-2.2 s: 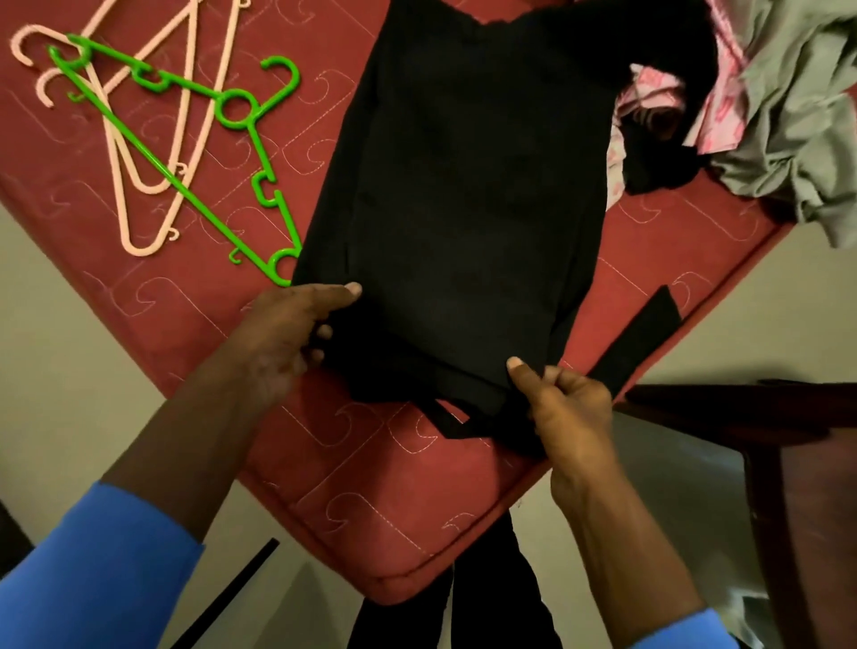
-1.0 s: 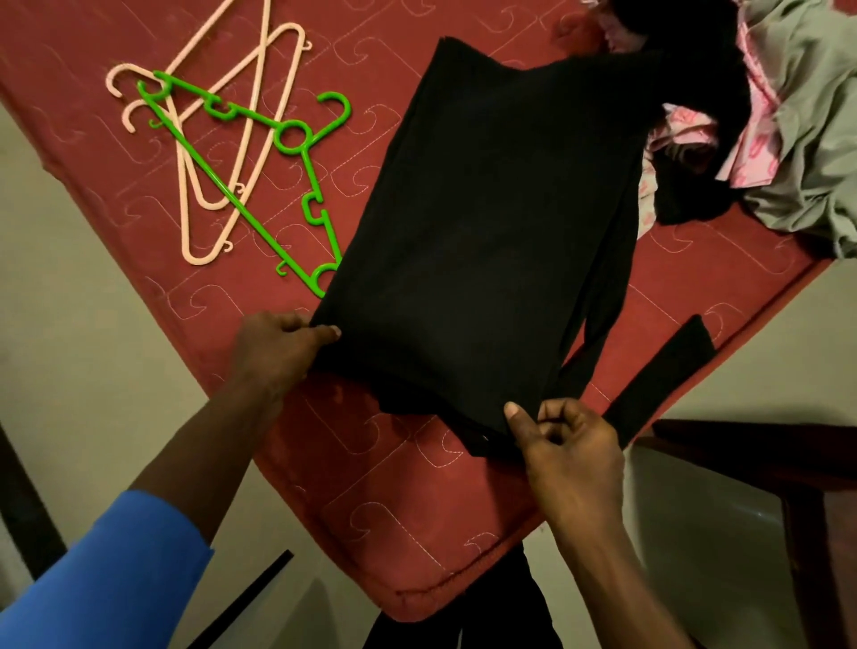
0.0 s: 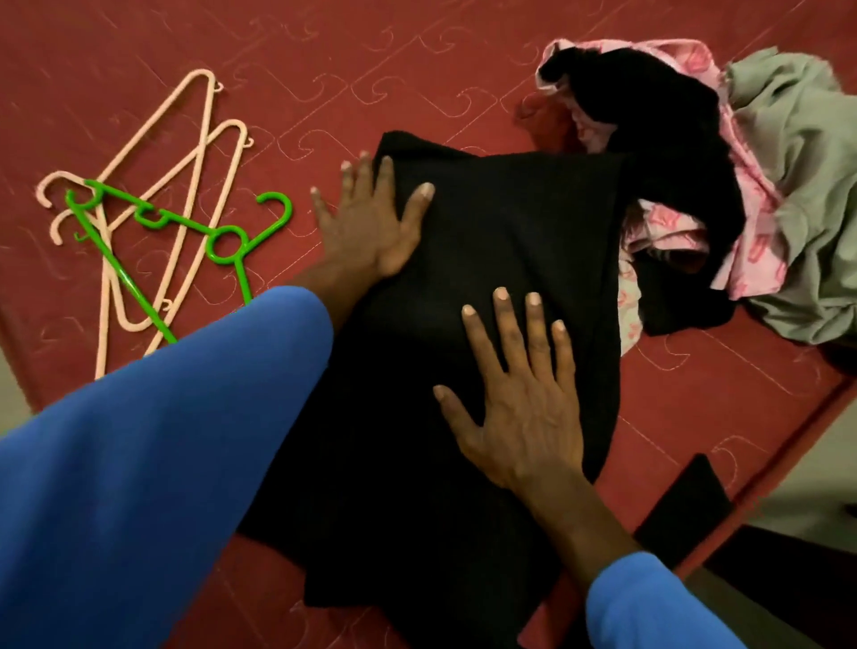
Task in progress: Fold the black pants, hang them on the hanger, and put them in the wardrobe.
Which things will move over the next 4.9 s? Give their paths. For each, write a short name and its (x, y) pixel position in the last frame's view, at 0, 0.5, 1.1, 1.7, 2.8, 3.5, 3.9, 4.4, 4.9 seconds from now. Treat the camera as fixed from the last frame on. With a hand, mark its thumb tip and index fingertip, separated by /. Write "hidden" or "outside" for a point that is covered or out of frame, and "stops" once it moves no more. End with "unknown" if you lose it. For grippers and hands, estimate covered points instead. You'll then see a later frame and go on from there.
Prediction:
black pants: (449, 375) (447, 367) (436, 445) (428, 437) (398, 486) (405, 462) (416, 440) (432, 447) (412, 491)
green plastic hanger: (190, 274) (190, 274) (190, 274) (190, 274) (413, 391) (435, 319) (457, 261) (451, 274) (451, 274)
left hand: (422, 190)/(381, 162) (500, 196)/(531, 131) (440, 330)/(465, 300) (294, 355)/(245, 332) (273, 345)/(307, 338) (286, 304)/(299, 293) (335, 239)/(325, 219) (314, 382)/(352, 334) (229, 523)/(287, 475)
right hand: (444, 384)/(477, 309) (448, 384)/(477, 310) (519, 351)/(620, 299) (461, 411)/(490, 384) (492, 484)/(484, 463) (454, 420)/(439, 389) (469, 449)/(460, 399) (542, 472)/(535, 442) outside/(511, 611)

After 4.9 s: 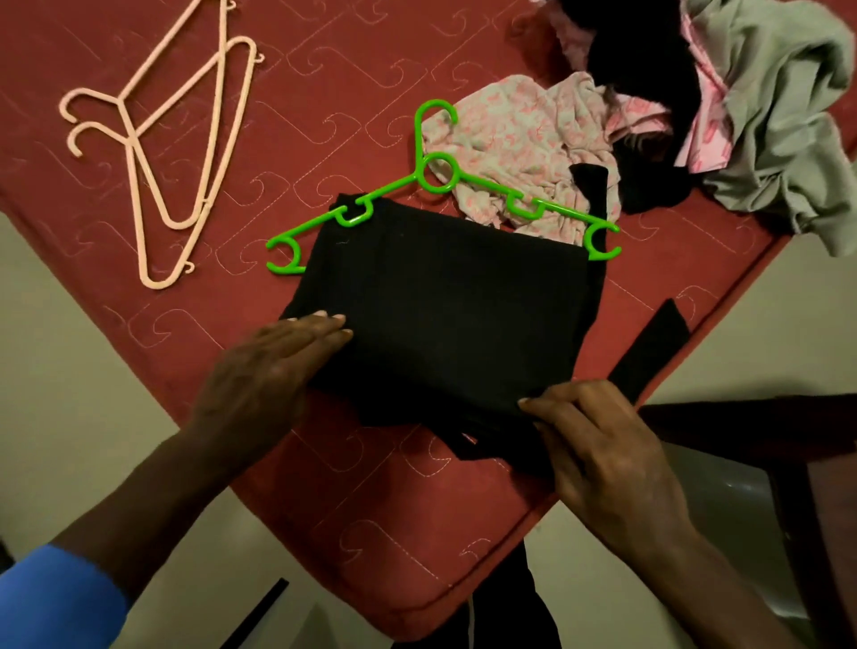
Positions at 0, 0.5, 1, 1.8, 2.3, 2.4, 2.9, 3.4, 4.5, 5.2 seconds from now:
black pants: (449, 321) (437, 320) (431, 323) (469, 270) hidden hidden hidden hidden hidden hidden
green plastic hanger: (439, 207) (436, 212) (461, 183) hidden hidden hidden hidden hidden hidden hidden
left hand: (287, 375)/(337, 329) (322, 255)/(316, 229) (351, 152)/(348, 130) outside unknown
right hand: (542, 420)/(531, 398) (420, 363)/(434, 296) (425, 374)/(435, 312) (645, 202)/(608, 204) unknown

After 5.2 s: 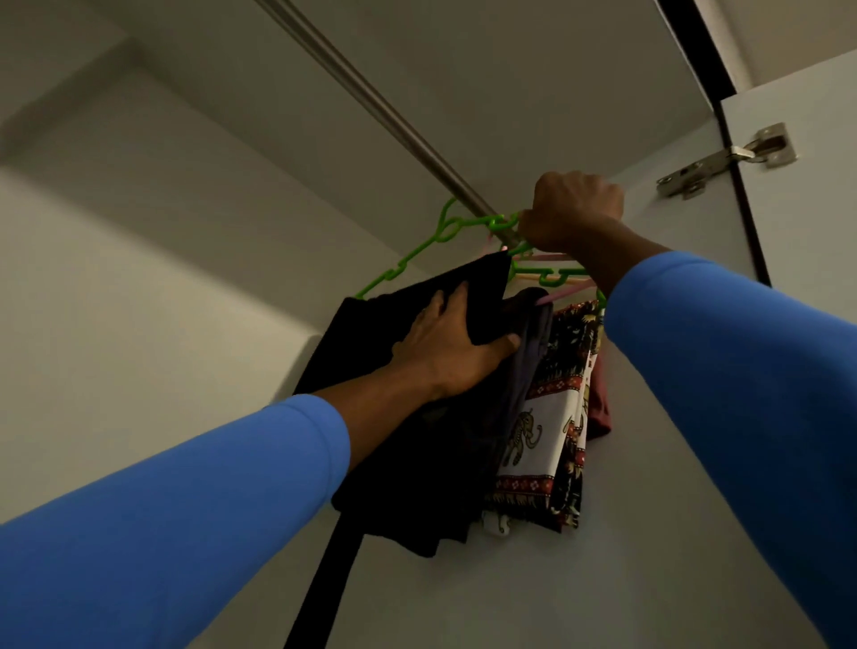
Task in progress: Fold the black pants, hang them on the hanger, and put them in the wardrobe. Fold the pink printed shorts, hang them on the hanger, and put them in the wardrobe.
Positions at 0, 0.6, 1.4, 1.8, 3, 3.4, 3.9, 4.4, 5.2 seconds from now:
black pants: (402, 408) (397, 401) (417, 395) (417, 395) hidden hidden hidden hidden hidden
green plastic hanger: (453, 250) (454, 246) (473, 160) hidden hidden hidden hidden hidden hidden
left hand: (526, 333)/(465, 277) (477, 347)/(460, 293) unknown
right hand: (518, 216)/(547, 214) (537, 192)/(561, 203) outside unknown

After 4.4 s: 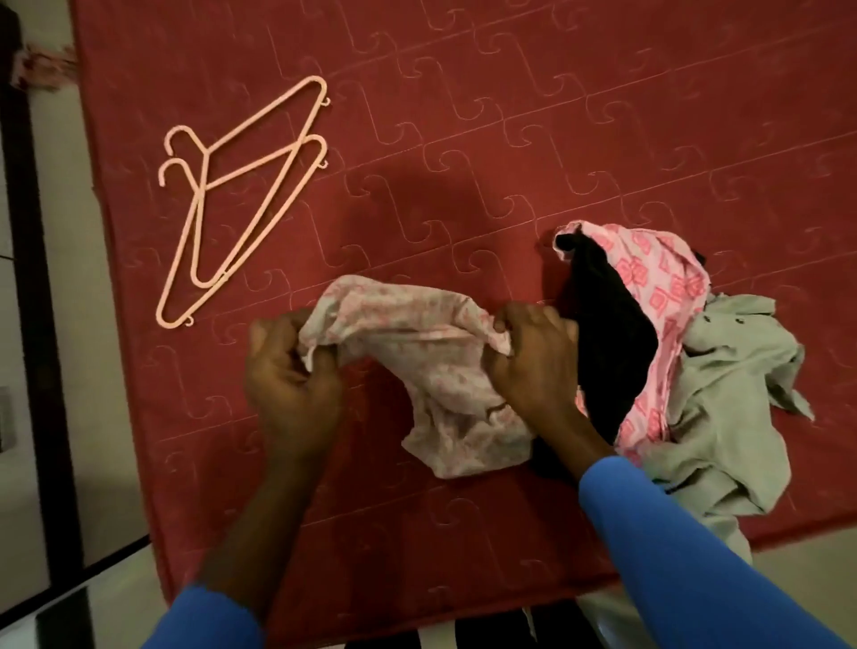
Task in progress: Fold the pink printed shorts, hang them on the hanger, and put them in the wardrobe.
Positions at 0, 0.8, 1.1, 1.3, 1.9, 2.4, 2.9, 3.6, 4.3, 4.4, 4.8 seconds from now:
pink printed shorts: (435, 368) (360, 414) (297, 543) outside hidden hidden outside outside outside outside outside
left hand: (323, 331)/(325, 332) (297, 475)/(292, 409) (301, 628)/(349, 516) outside unknown
right hand: (491, 351)/(498, 327) (429, 467)/(447, 405) (373, 647)/(335, 564) outside unknown

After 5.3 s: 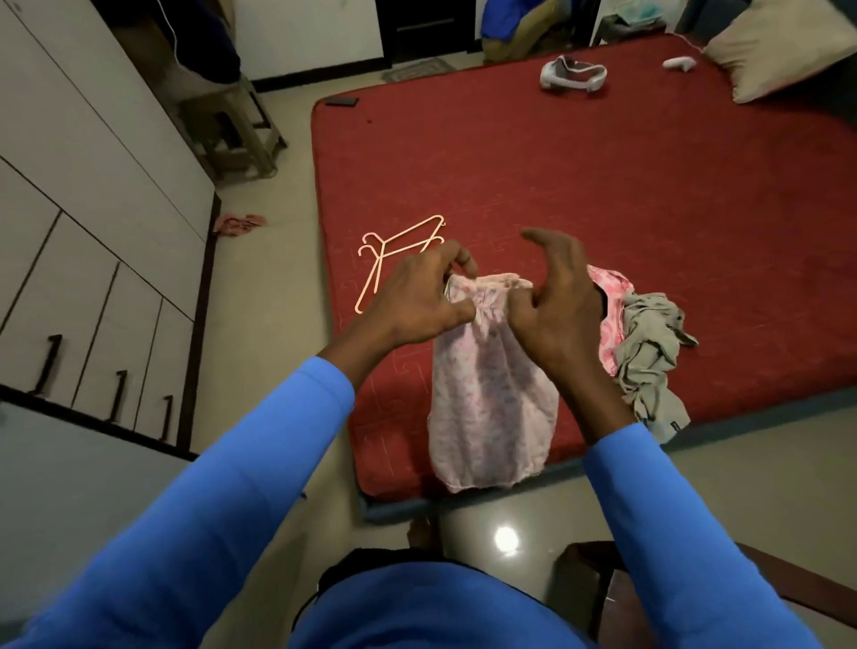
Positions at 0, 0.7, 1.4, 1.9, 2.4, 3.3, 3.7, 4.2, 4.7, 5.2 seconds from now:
pink printed shorts: (490, 385) (517, 408) (581, 378) (546, 356) (465, 408) (433, 371) stops
peach plastic hanger: (404, 250) (404, 250) (404, 250) (404, 250) (404, 250) (404, 250) (404, 250) (404, 250) (407, 266) (417, 349)
left hand: (467, 311)/(474, 278) (440, 364)/(453, 388) (546, 401)/(554, 393) (422, 324)/(419, 314) (355, 353)/(356, 352) (393, 318)/(384, 322) (367, 314)/(357, 324) (389, 286)/(373, 279) (394, 302)/(396, 302) (416, 413)/(415, 412)
right hand: (521, 291)/(521, 236) (526, 316)/(517, 292) (655, 288)/(657, 262) (687, 322)/(698, 302) (591, 369)/(592, 347) (463, 332)/(475, 317) (434, 352)/(447, 328) (435, 354)/(448, 329) (433, 353)/(446, 329) (495, 364)/(530, 358)

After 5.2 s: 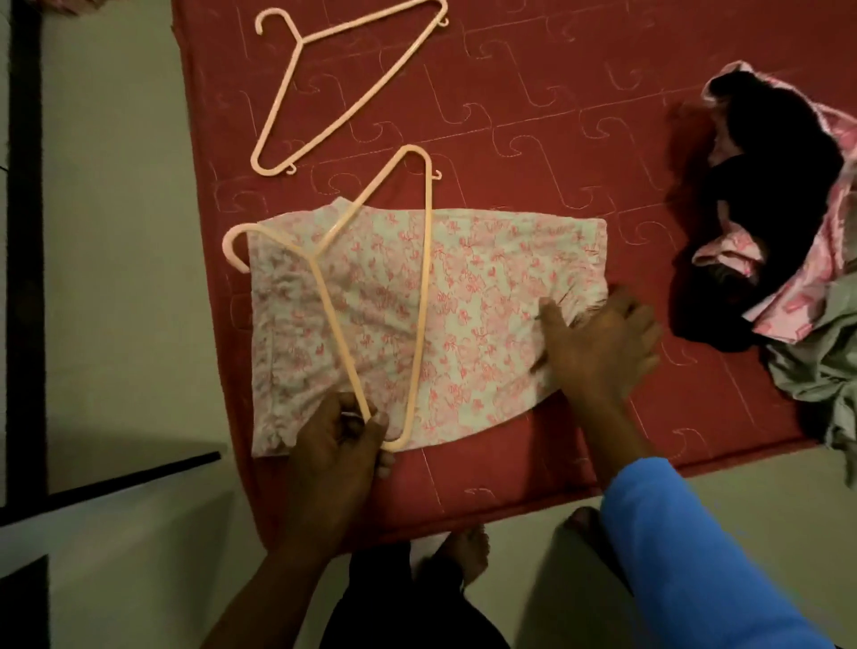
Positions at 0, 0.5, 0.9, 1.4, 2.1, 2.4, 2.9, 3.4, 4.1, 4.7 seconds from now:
pink printed shorts: (422, 321) (359, 340) (354, 339) (371, 332) (352, 331) (356, 338) (359, 339) (319, 339) hidden hidden
peach plastic hanger: (379, 288) (412, 321) (473, 321) (489, 319) (473, 319) (468, 315) (467, 319) (432, 238) hidden hidden
left hand: (379, 414)/(377, 414) (431, 453)/(419, 447) (420, 391)/(377, 363) (346, 295)/(323, 298) (284, 326)/(239, 291) (403, 237)/(395, 206) (421, 216)/(394, 203) (240, 159)/(235, 162) unknown
right hand: (548, 302)/(620, 293) (416, 317)/(415, 313) (508, 327)/(481, 327) (536, 328)/(511, 345) (512, 331)/(531, 325) (423, 427)/(429, 416) (493, 388)/(523, 382) (561, 317)/(540, 277) unknown

